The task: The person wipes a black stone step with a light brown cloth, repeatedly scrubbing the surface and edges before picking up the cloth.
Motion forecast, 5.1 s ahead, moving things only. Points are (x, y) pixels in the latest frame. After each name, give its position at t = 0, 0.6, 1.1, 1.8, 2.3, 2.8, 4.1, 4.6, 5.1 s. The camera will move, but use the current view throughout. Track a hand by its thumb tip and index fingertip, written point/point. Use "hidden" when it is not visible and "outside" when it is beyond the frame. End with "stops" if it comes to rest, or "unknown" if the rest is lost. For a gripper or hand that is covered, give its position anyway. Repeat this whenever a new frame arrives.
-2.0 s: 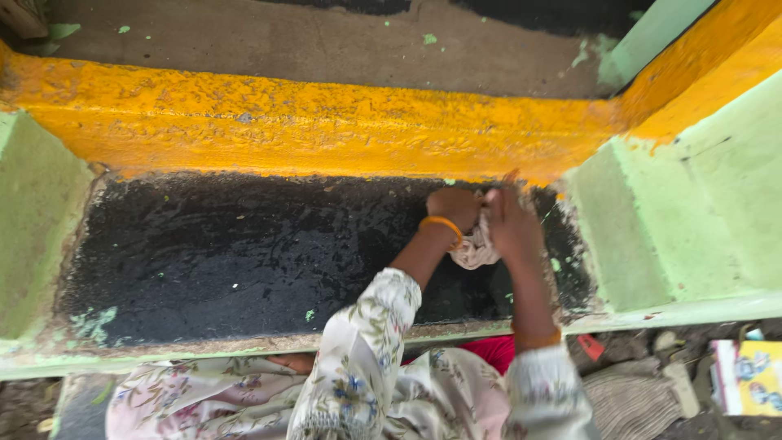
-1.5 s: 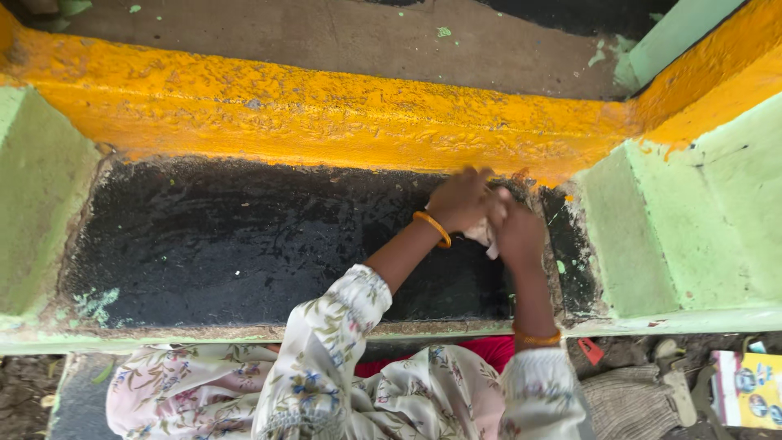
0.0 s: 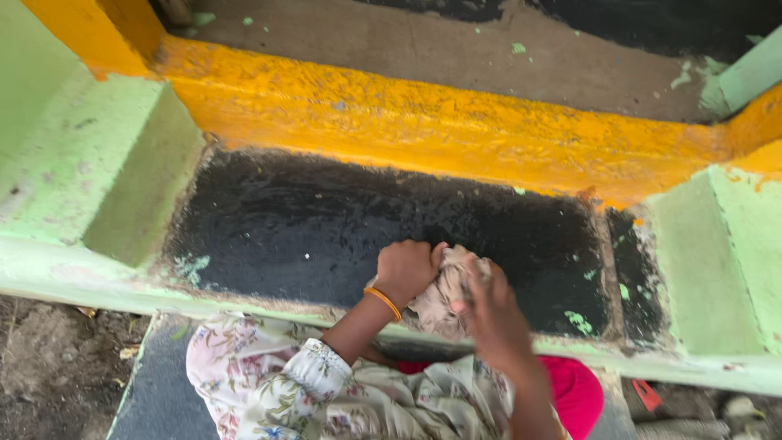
light brown cloth: (445, 293) (470, 289) (451, 265) (481, 257) (466, 249) (488, 237) (515, 206) (551, 186) (436, 262)
left hand: (454, 252)/(431, 265) (475, 312)/(462, 252) (460, 246)/(460, 227) (475, 247)/(472, 230) (466, 220)/(449, 215) (488, 248)/(466, 210) (494, 218)/(515, 184) (516, 210)/(525, 176) (435, 330)/(445, 257)
right hand: (462, 296)/(470, 257) (476, 273)/(487, 285) (427, 290)/(443, 251) (481, 254)/(491, 249) (461, 263)/(477, 230) (481, 229)/(471, 224) (505, 211)/(530, 192) (575, 193)/(592, 195) (459, 269)/(467, 255)

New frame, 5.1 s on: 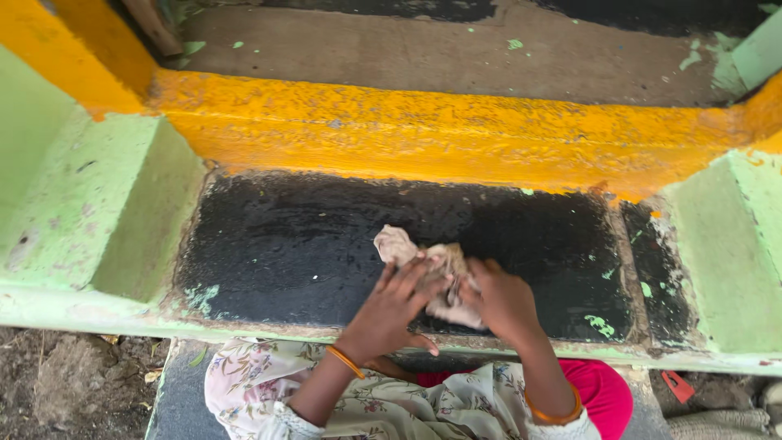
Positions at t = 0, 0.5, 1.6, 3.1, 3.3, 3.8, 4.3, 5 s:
light brown cloth: (440, 276) (426, 294) (418, 289) (466, 240) (472, 234) (452, 236) (460, 218) (479, 212)
left hand: (442, 350)/(447, 273) (420, 303)/(410, 270) (421, 281)/(407, 255) (456, 251)/(439, 213) (467, 232)/(440, 209) (459, 218)/(446, 201) (455, 233)/(462, 189) (480, 224)/(476, 178)
right hand: (466, 281)/(475, 265) (431, 293)/(437, 264) (406, 325)/(423, 269) (447, 219)/(455, 217) (453, 205)/(453, 219) (441, 253)/(462, 205) (469, 199)/(479, 198) (475, 235)/(497, 195)

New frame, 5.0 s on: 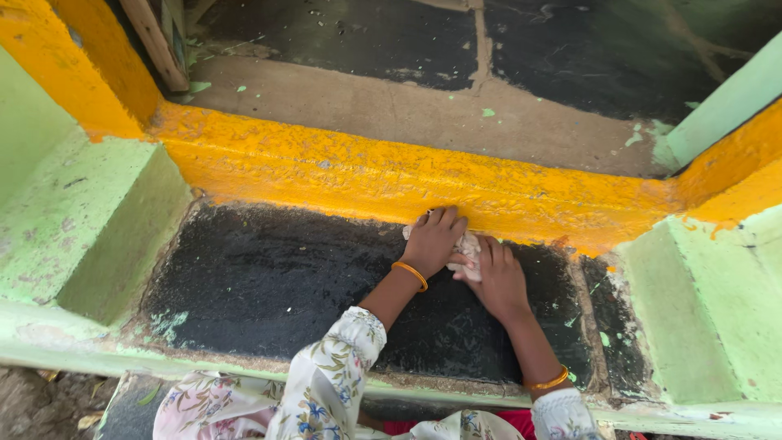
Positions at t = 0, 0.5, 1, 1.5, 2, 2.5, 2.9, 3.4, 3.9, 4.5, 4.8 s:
light brown cloth: (464, 252) (432, 262) (435, 365) (514, 273) (573, 321) (557, 348) (423, 332) (336, 338) (357, 321) (361, 275) (373, 261)
left hand: (465, 264)/(462, 221) (441, 262)/(416, 240) (426, 410)/(423, 330) (500, 290)/(503, 241) (549, 323)/(562, 286) (529, 361)/(551, 321) (401, 359)/(409, 310) (339, 365)/(344, 330) (363, 329)/(349, 306) (360, 280)/(344, 245) (381, 238)/(373, 230)
right hand: (460, 273)/(481, 236) (432, 276)/(446, 257) (432, 392)/(452, 369) (518, 289)/(533, 268) (585, 338)/(593, 315) (562, 370)/(575, 355) (429, 357)/(455, 328) (347, 369)/(357, 319) (358, 312)/(371, 289) (359, 272)/(385, 259) (369, 279)/(380, 244)

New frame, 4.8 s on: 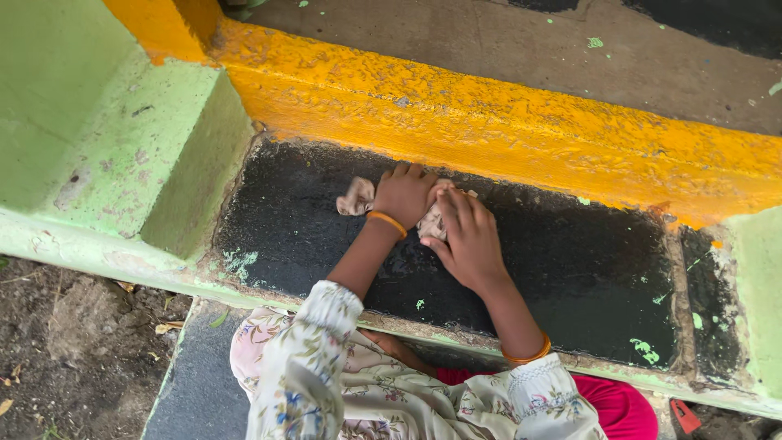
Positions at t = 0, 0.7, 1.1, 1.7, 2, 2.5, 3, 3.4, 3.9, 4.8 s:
light brown cloth: (433, 210) (445, 184) (416, 212) (349, 288) (364, 276) (384, 226) (437, 197) (434, 179) (334, 264) (345, 262)
left hand: (441, 187)/(432, 178) (447, 179)/(439, 162) (425, 185)/(401, 184) (363, 326)/(336, 270) (382, 293)/(363, 251) (397, 256)/(399, 222) (426, 193)/(427, 164) (415, 188)/(425, 161) (317, 306)/(321, 278) (335, 261)/(316, 229)
right hand: (430, 229)/(445, 193) (433, 214)/(453, 172) (417, 229)/(432, 192) (363, 309)/(384, 292) (365, 305)/(387, 267) (406, 254)/(423, 224) (455, 202)/(471, 182) (441, 187)/(459, 169) (343, 321)/(354, 268) (348, 268)/(359, 242)

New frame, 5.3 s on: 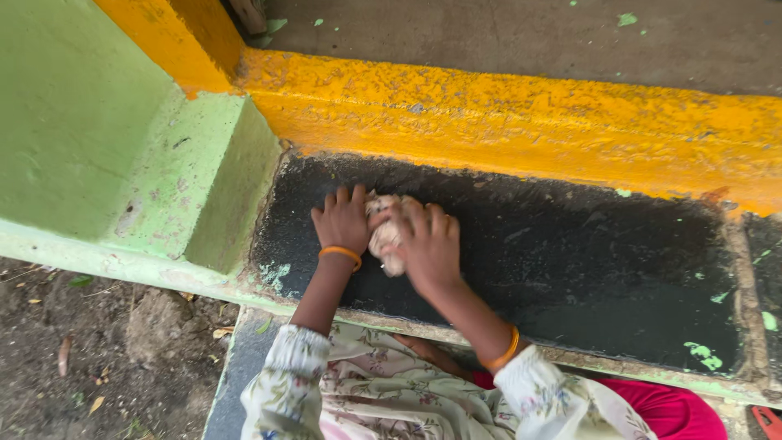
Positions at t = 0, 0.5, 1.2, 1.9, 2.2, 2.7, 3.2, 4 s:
light brown cloth: (385, 230) (395, 167) (327, 270) (327, 247) (338, 222) (324, 197) (358, 194) (336, 148)
left hand: (392, 210)/(359, 192) (388, 159)/(371, 141) (316, 265)/(297, 251) (315, 228)/(305, 237) (321, 193)/(311, 204) (307, 199)/(306, 187) (326, 162)/(315, 161) (328, 115)/(316, 121)
right hand: (387, 248)/(396, 207) (402, 178)/(414, 146) (334, 314)/(332, 251) (330, 217)/(344, 218) (326, 281)/(316, 244) (318, 219)/(314, 198) (325, 200)/(327, 179) (332, 161)/(330, 127)

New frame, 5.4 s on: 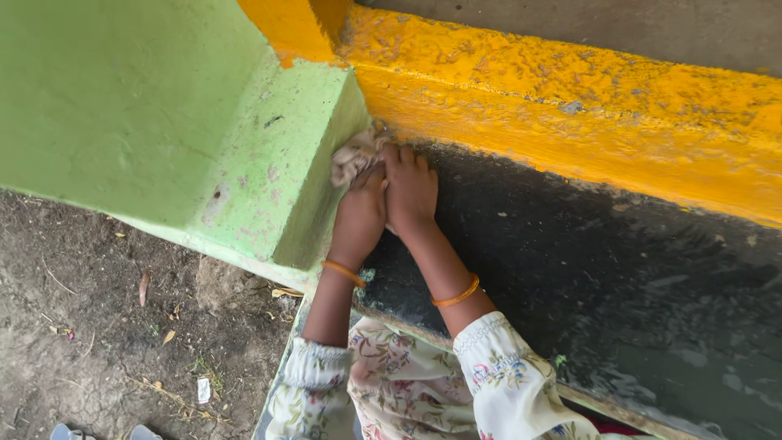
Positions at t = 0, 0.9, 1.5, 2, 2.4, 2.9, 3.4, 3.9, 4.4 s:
light brown cloth: (360, 159) (463, 217) outside (475, 212) (491, 287) outside outside outside (705, 280)
left hand: (383, 182)/(384, 167) (487, 260)/(490, 247) (499, 342)/(486, 300) (453, 363)/(444, 334) (422, 350)/(409, 323) (531, 372)/(515, 327) outside/(690, 372) (729, 279)/(774, 286) (365, 118)/(358, 106)
right hand: (385, 175)/(387, 150) (493, 238)/(496, 218) outside (453, 239)/(446, 245) (513, 352)/(516, 310) (762, 395)/outside outside outside unknown

